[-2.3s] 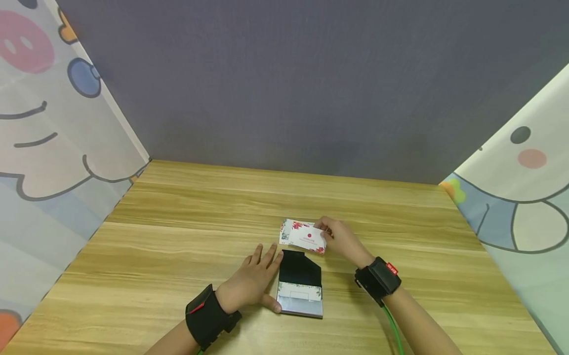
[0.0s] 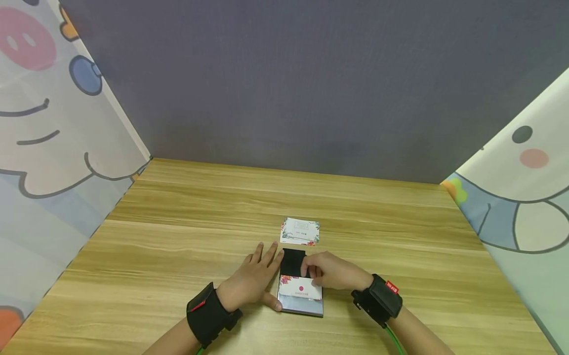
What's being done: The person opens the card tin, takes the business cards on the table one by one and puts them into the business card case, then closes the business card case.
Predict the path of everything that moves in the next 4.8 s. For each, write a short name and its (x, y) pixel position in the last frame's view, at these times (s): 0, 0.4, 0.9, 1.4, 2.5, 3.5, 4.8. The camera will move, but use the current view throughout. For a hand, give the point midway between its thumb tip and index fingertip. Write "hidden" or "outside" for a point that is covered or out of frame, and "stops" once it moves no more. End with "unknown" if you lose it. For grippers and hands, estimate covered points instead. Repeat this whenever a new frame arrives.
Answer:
white business card with green foliage: (300, 230) (300, 230) (300, 230) (300, 230) (301, 228) (304, 226) (307, 243)
right hand: (309, 287) (308, 292) (305, 285) (311, 248) (313, 234) (314, 233) (321, 242)

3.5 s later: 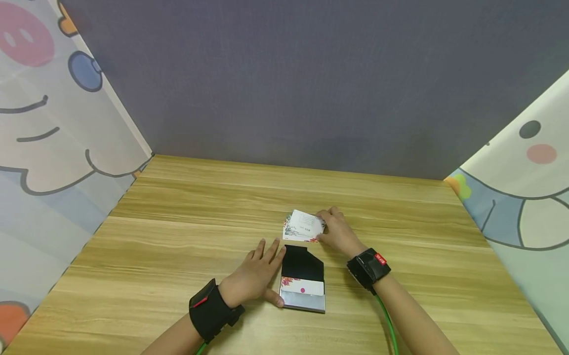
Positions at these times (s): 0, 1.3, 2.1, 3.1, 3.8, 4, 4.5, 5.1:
white business card with green foliage: (306, 224) (309, 241) (304, 266) (301, 283) stops
right hand: (317, 230) (323, 239) (317, 262) (309, 284) (307, 292) (306, 290) (311, 257) (323, 229)

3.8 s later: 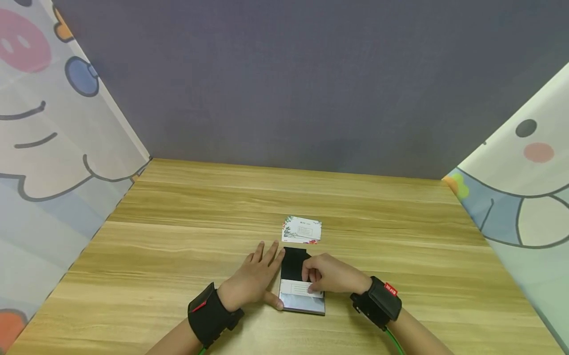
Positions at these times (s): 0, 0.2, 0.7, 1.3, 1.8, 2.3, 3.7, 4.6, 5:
white business card with green foliage: (302, 228) (302, 228) (302, 228) (302, 228) (302, 228) (302, 227) (304, 230) (304, 255) (303, 267)
right hand: (307, 294) (306, 292) (310, 259) (322, 230) (315, 231) (314, 232) (320, 227) unknown

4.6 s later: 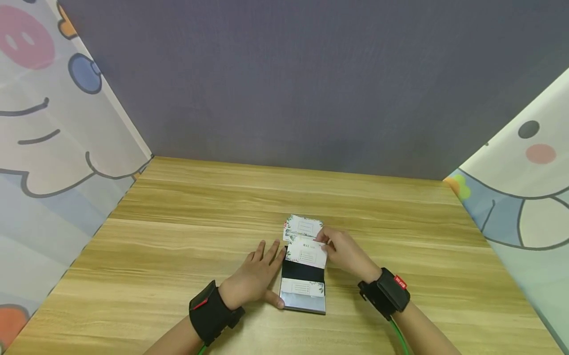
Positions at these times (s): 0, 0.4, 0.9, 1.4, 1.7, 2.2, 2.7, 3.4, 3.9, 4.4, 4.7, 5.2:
white business card with green foliage: (305, 253) (305, 266) (303, 279) (303, 284) stops

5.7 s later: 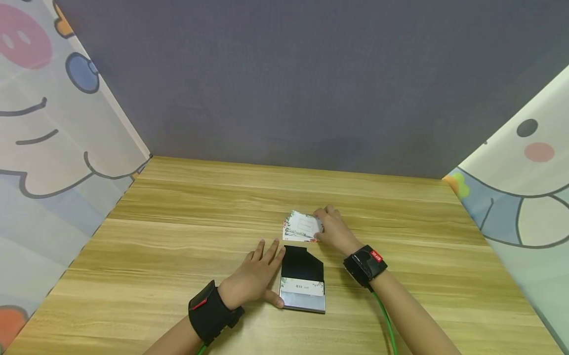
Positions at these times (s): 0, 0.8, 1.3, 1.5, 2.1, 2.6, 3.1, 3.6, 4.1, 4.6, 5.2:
white business card with green foliage: (305, 224) (306, 233) (305, 247) (305, 252) (303, 269) (304, 278) (304, 283) stops
right hand: (314, 229) (320, 230) (318, 242) (316, 248) (316, 266) (315, 273) (314, 282) (313, 287) (312, 288) (311, 274) (316, 248)

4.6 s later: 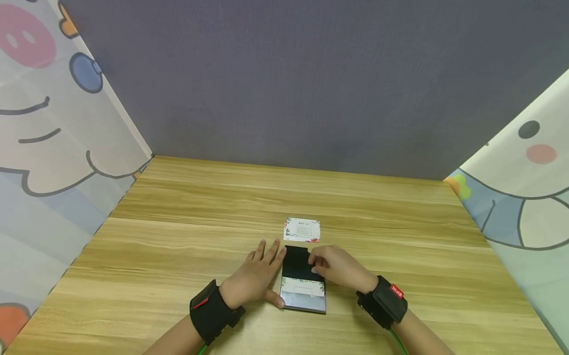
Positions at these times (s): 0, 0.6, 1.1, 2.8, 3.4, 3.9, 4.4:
white business card with green foliage: (302, 230) (302, 230) (302, 230) (305, 227) (305, 229) (307, 237) (306, 257)
right hand: (312, 273) (316, 248) (316, 233) (313, 230) (320, 226) (321, 236) (320, 254)

